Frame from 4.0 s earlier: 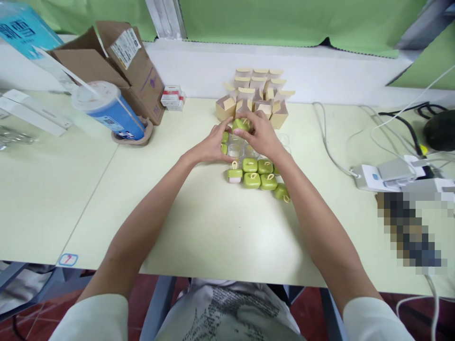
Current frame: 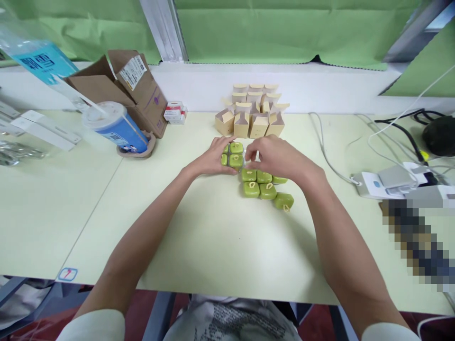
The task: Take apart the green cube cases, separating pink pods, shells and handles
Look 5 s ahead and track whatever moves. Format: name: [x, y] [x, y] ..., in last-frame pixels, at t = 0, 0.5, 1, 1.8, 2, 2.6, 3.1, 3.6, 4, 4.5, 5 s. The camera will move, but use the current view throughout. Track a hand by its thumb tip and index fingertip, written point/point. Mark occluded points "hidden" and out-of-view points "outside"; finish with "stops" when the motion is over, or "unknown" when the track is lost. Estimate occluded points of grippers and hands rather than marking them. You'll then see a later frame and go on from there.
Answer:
green cube case with loop handle: [249, 174] [247, 163] [273, 110] [255, 136] [252, 140] [250, 146] [246, 148] [250, 150] stops
green cube case with loop handle: [251, 189] [251, 189] [251, 189] [251, 189] [251, 189] [251, 189] [251, 189] [251, 189] [246, 184] [248, 174] [255, 156]
left hand: [236, 175]/[237, 138] [238, 174]/[237, 137] [241, 173]/[242, 139] [248, 172]/[248, 122] [249, 172]/[250, 121] [249, 172]/[250, 121] [248, 172]/[254, 128] [249, 177]/[256, 131] [221, 171]/[234, 135] [233, 173]/[241, 130] [248, 175]/[259, 131]
right hand: [248, 166]/[247, 165] [250, 157]/[255, 157] [265, 99]/[261, 109] [255, 143]/[247, 131] [256, 147]/[244, 136] [253, 152]/[245, 145] [250, 150]/[248, 148] [255, 158]/[251, 157] [256, 184]/[244, 184] [253, 181]/[243, 167] [261, 162]/[251, 157]

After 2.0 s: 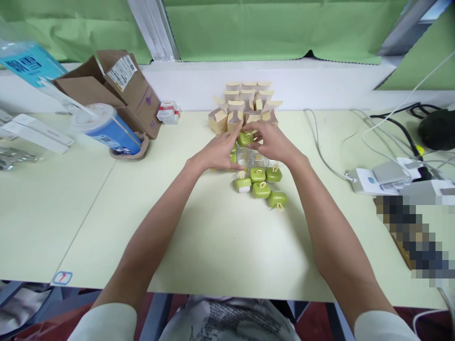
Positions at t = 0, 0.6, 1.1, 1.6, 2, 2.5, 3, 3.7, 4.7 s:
green cube case with loop handle: [245, 138] [245, 144] [241, 147] [244, 148] stops
green cube case with loop handle: [243, 184] [243, 184] [243, 184] [243, 184] [238, 184] [240, 173] [247, 155] [245, 157] [244, 158]
left hand: [243, 170]/[244, 119] [243, 170]/[244, 119] [243, 171]/[248, 126] [244, 176]/[250, 129] [216, 170]/[228, 134] [227, 172]/[235, 128] [243, 174]/[253, 129] stops
right hand: [250, 145]/[238, 134] [247, 150]/[240, 144] [245, 149]/[243, 146] [248, 157]/[245, 155] [250, 183]/[238, 184] [246, 180]/[237, 166] [255, 161]/[244, 156] [251, 163]/[245, 159] [252, 162]/[245, 161]

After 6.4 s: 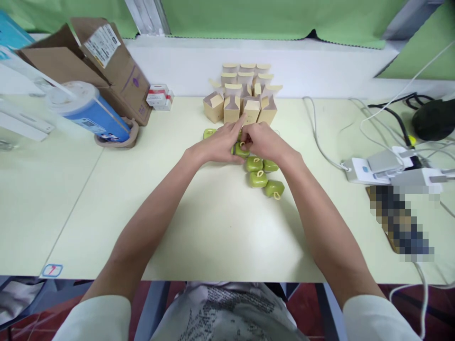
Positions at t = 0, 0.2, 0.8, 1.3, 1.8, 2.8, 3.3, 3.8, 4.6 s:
green cube case with loop handle: [255, 164] [255, 164] [257, 143] [260, 132] [258, 135] stops
left hand: [243, 164]/[249, 112] [243, 163]/[248, 111] [210, 161]/[227, 117] [214, 161]/[226, 118] [211, 161]/[222, 114] [215, 162]/[225, 133] [223, 160]/[227, 128] [215, 163]/[227, 127] [225, 163]/[229, 130]
right hand: [250, 145]/[244, 147] [255, 152]/[256, 152] [267, 137]/[265, 138] [262, 126]/[262, 128] [260, 131]/[256, 132] [252, 138]/[250, 132] [251, 147]/[250, 130] stops

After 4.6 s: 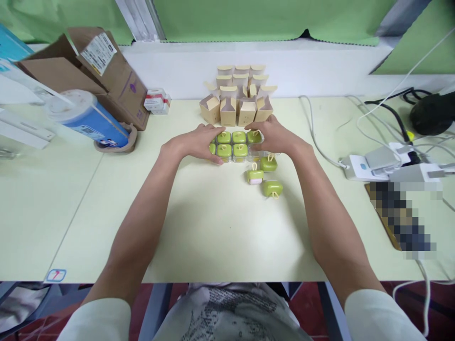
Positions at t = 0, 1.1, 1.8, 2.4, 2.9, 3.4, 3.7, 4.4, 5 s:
green cube case with loop handle: [255, 175] [255, 175] [255, 176] [257, 143] [257, 148] stops
left hand: [223, 164]/[226, 131] [215, 164]/[229, 128] [208, 162]/[220, 126] [222, 161]/[220, 100] [222, 159]/[217, 105] [213, 164]/[217, 116] [211, 161]/[221, 122] stops

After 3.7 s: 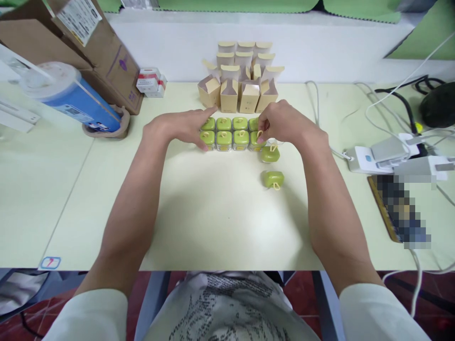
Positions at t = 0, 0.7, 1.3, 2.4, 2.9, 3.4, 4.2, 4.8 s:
green cube case with loop handle: [269, 153] [269, 153] [269, 153] [298, 70] [281, 114] [273, 119] [271, 124] [271, 125]
left hand: [209, 151]/[220, 109] [210, 152]/[223, 110] [212, 152]/[224, 108] [208, 152]/[213, 118] [207, 151]/[207, 131] stops
right hand: [249, 139]/[260, 138] [257, 139]/[254, 115] [257, 144]/[252, 120] [301, 67]/[294, 63] [277, 127]/[275, 109] [271, 131]/[266, 115] [273, 127]/[268, 120] [271, 129]/[270, 126]

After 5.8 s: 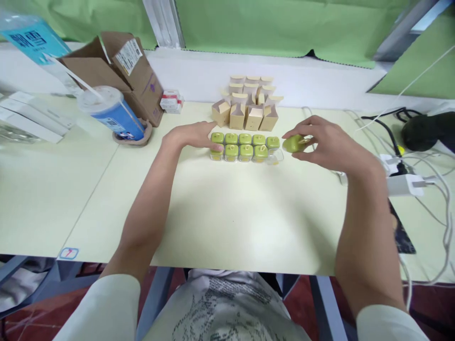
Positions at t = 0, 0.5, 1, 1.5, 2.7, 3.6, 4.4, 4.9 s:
green cube case with loop handle: [294, 144] [280, 153] [278, 153] [276, 155] [276, 153] hidden [281, 160] [281, 160]
left hand: [224, 151]/[223, 129] [225, 148]/[221, 129] [226, 149]/[223, 135] [220, 159]/[223, 140] [218, 158]/[222, 132] [247, 163]/[244, 137] [252, 156]/[242, 124] [225, 134]/[227, 136]
right hand: [294, 154]/[281, 141] [281, 159]/[270, 148] [280, 159]/[270, 148] [275, 161]/[273, 138] [271, 154]/[265, 139] [244, 158]/[250, 136] [299, 128]/[282, 117] [291, 138]/[278, 138]

